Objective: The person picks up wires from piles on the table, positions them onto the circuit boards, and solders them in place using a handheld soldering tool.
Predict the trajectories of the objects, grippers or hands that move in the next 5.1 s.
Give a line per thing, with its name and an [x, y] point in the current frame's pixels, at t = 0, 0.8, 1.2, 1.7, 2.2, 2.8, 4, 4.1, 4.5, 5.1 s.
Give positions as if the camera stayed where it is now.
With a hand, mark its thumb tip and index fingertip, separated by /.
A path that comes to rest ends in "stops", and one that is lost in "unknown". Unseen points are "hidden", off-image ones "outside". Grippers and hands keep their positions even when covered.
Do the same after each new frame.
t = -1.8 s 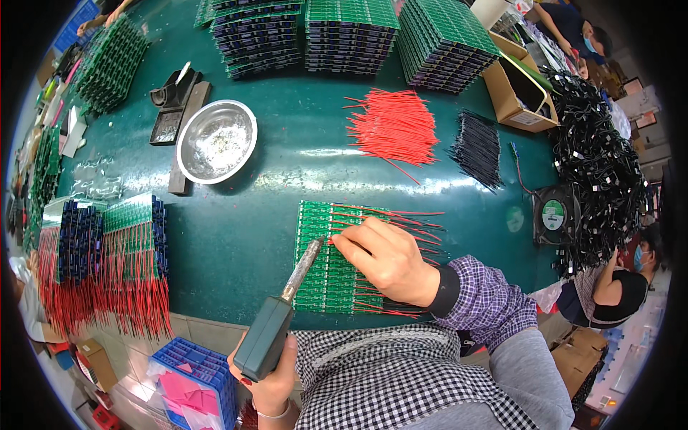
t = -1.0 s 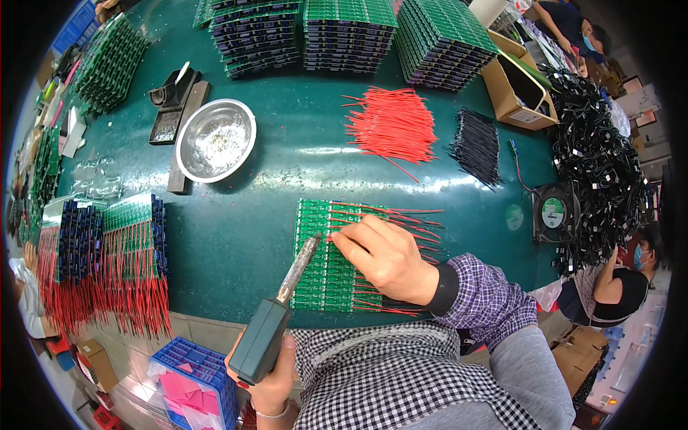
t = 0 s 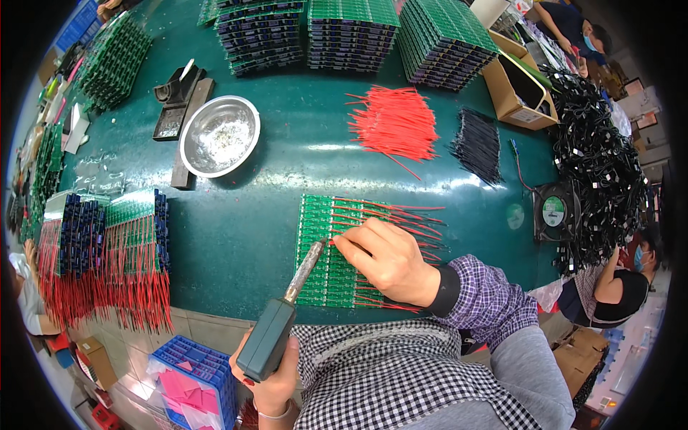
dark green soldering gun: [273, 322] [268, 328] [265, 329] [272, 330] [276, 328] [269, 334] [276, 335] [276, 335] [270, 340] [269, 343]
small bunch of red wires: [333, 241] [333, 239] [336, 246] [333, 248] [333, 247] [333, 247] [333, 253] [334, 253] [333, 253] [332, 261]
left hand: [291, 340]/[276, 329] [289, 340]/[274, 332] [288, 342]/[271, 332] [290, 344]/[274, 335] [292, 344]/[279, 335] [290, 346]/[275, 337] [293, 351]/[281, 346] [292, 351]/[280, 345] [289, 352]/[274, 344] [289, 354]/[273, 346]
right hand: [355, 257]/[342, 239] [354, 256]/[342, 238] [357, 256]/[346, 242] [356, 263]/[342, 247] [354, 263]/[342, 247] [354, 263]/[343, 247] [354, 267]/[343, 253] [354, 268]/[343, 253] [352, 267]/[342, 252] [354, 277]/[341, 260]

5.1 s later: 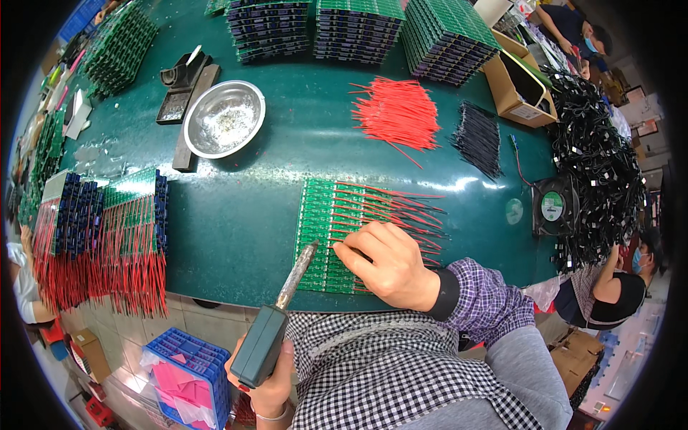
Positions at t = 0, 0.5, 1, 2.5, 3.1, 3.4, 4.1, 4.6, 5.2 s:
dark green soldering gun: [265, 331] [271, 331] [267, 334] [195, 296] [205, 301] [208, 309] [232, 326] [263, 341] [275, 339]
small bunch of red wires: hidden hidden hidden hidden [385, 139] [372, 142] [330, 255] stops
left hand: [286, 343]/[269, 334] [289, 345]/[276, 338] [288, 346]/[273, 340] [228, 307]/[200, 293] [235, 312]/[209, 297] [243, 320]/[212, 304] [266, 348]/[235, 318] [280, 357]/[254, 341] [290, 354]/[277, 345]
right hand: [354, 264]/[342, 245] [352, 260]/[342, 246] [351, 260]/[342, 244] [389, 142]/[393, 137] [403, 151]/[398, 141] [392, 164]/[389, 155] [354, 270]/[342, 257] stops

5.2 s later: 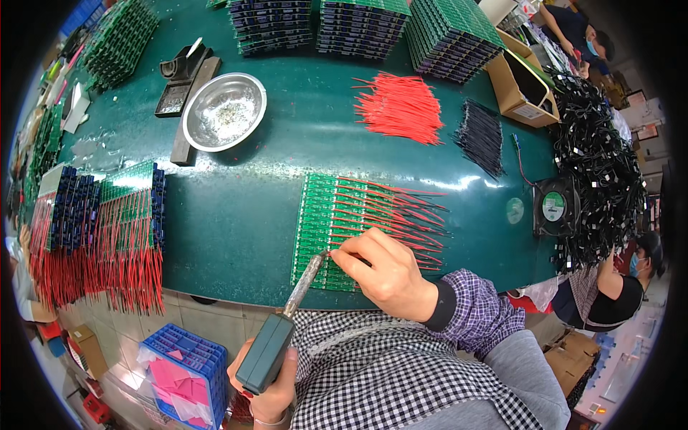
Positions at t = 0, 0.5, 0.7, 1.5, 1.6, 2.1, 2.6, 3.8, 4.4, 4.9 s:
dark green soldering gun: [273, 338] [263, 345] [263, 346] [273, 346] [273, 346] [265, 352] [267, 352] [242, 342] [170, 267] [189, 309]
small bunch of red wires: [331, 253] [330, 253] [331, 254] [330, 260] [330, 260] [330, 260] [331, 266] [329, 266] hidden hidden
left hand: [289, 353]/[275, 344] [283, 357]/[269, 351] [284, 357]/[269, 350] [288, 359]/[274, 350] [289, 359]/[275, 350] [283, 362]/[271, 356] [284, 363]/[271, 355] [266, 352]/[239, 344] [204, 276]/[180, 265] [214, 311]/[192, 299]
right hand: [354, 267]/[339, 252] [352, 267]/[341, 252] [351, 268]/[341, 253] [353, 276]/[341, 261] [353, 276]/[341, 261] [351, 276]/[342, 262] [350, 280]/[342, 266] [350, 281]/[339, 267] [423, 238]/[420, 229] [389, 137]/[395, 130]

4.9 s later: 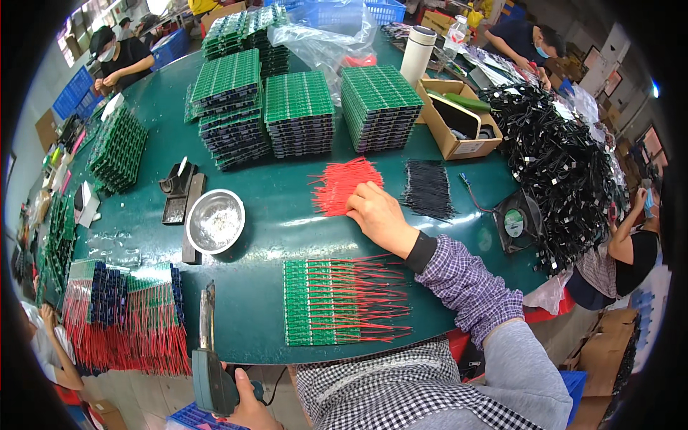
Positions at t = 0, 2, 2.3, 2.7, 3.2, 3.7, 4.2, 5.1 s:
dark green soldering gun: [212, 371] [254, 372] [242, 381] [249, 398] [276, 407] [282, 405] [281, 409] [280, 413]
small bunch of red wires: [348, 209] [342, 223] [337, 237] [311, 326] [317, 334] [318, 335] [318, 334] [318, 340]
left hand: [232, 371]/[214, 364] [283, 378]/[252, 371] [276, 394]/[264, 385] [282, 411]/[249, 392] [299, 417]/[272, 406] [300, 413]/[288, 408] [299, 414]/[288, 411] [301, 418]/[282, 413]
right hand: [350, 215]/[352, 209] [358, 241]/[355, 238] [352, 254]/[347, 250] [333, 328]/[322, 324] [333, 336]/[324, 333] stops

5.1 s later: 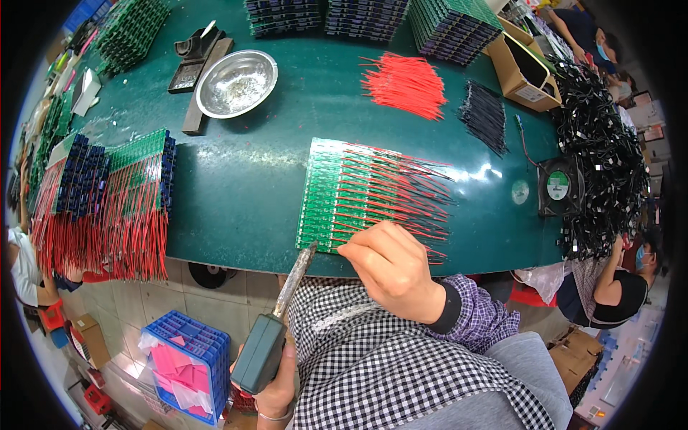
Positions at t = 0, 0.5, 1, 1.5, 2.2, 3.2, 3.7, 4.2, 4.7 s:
dark green soldering gun: [265, 339] [274, 336] [263, 342] [139, 266] [188, 236] [250, 237] [239, 256] [232, 253] [264, 243]
small bunch of black wires: hidden hidden hidden hidden [471, 111] [479, 113] [452, 123] [348, 151] [348, 154]
left hand: [289, 347]/[268, 338] [291, 347]/[279, 340] [286, 351]/[266, 338] [184, 241]/[146, 232] [217, 248]/[192, 241] [268, 254]/[252, 249] [263, 269]/[242, 265] [265, 273]/[232, 251] [292, 263]/[262, 246]
right hand: [355, 253]/[349, 247] [352, 254]/[346, 248] [352, 255]/[346, 248] [377, 247]/[374, 238] [471, 117]/[474, 111] [490, 118]/[489, 113] [463, 142]/[460, 141] [373, 167]/[359, 154] [366, 178]/[358, 157]

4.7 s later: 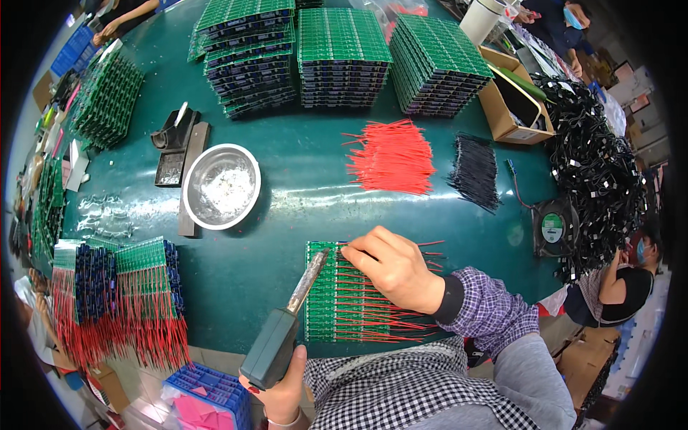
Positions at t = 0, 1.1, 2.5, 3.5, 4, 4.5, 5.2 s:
dark green soldering gun: [276, 334] [280, 331] [273, 335] [264, 335] [251, 341] stops
small bunch of black wires: [342, 247] [341, 249] [342, 250] [415, 248] [338, 251] [334, 251] [338, 244]
left hand: [303, 349]/[275, 337] [303, 347]/[273, 340] [298, 347]/[273, 342] [292, 350]/[264, 333] [277, 352]/[250, 339] stops
right hand: [361, 267]/[352, 250] [361, 266]/[350, 251] [359, 268]/[351, 251] [438, 258]/[426, 247] [350, 257]/[348, 250] [346, 253]/[344, 246] [348, 251]/[347, 242]

